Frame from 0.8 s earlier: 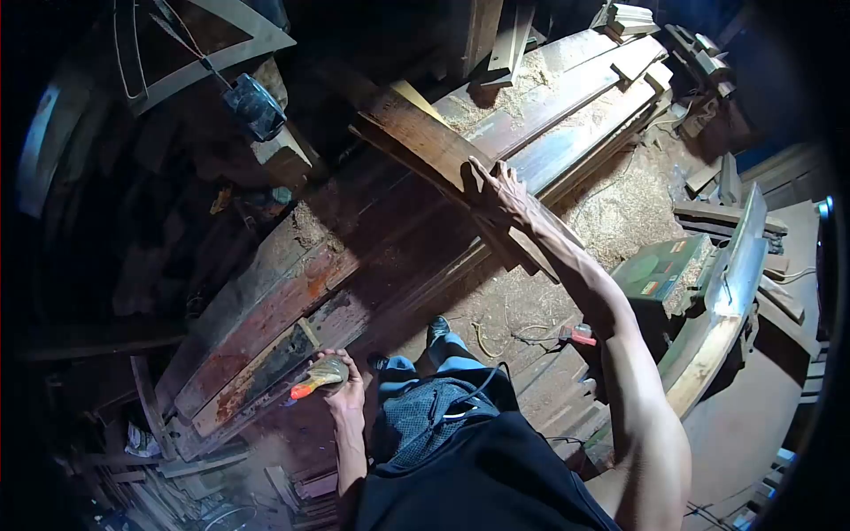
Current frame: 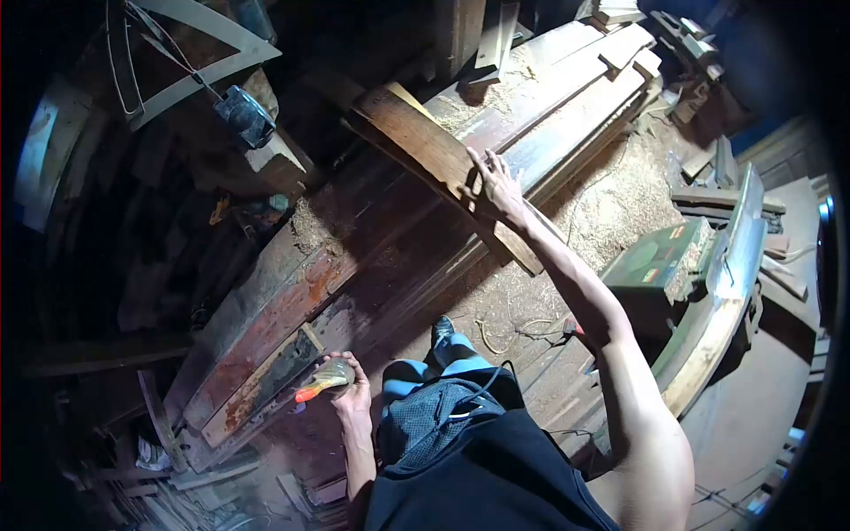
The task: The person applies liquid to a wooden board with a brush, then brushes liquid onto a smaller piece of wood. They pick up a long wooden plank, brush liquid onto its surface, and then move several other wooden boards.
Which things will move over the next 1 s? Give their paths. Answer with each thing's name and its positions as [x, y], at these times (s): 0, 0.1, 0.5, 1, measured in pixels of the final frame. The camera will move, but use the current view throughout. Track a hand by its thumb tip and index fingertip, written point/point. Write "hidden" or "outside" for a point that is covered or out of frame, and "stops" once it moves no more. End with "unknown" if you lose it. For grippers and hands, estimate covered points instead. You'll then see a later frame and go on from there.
glue bottle with orange nozzle: [328, 377] [331, 375] [361, 373] [440, 367]
left hand: [317, 367]/[324, 357] [318, 365]/[327, 355] [350, 360]/[360, 354] [430, 345]/[446, 349]
right hand: [466, 190]/[475, 150] [492, 188]/[502, 158] [576, 303]/[579, 295] [576, 374]/[572, 377]

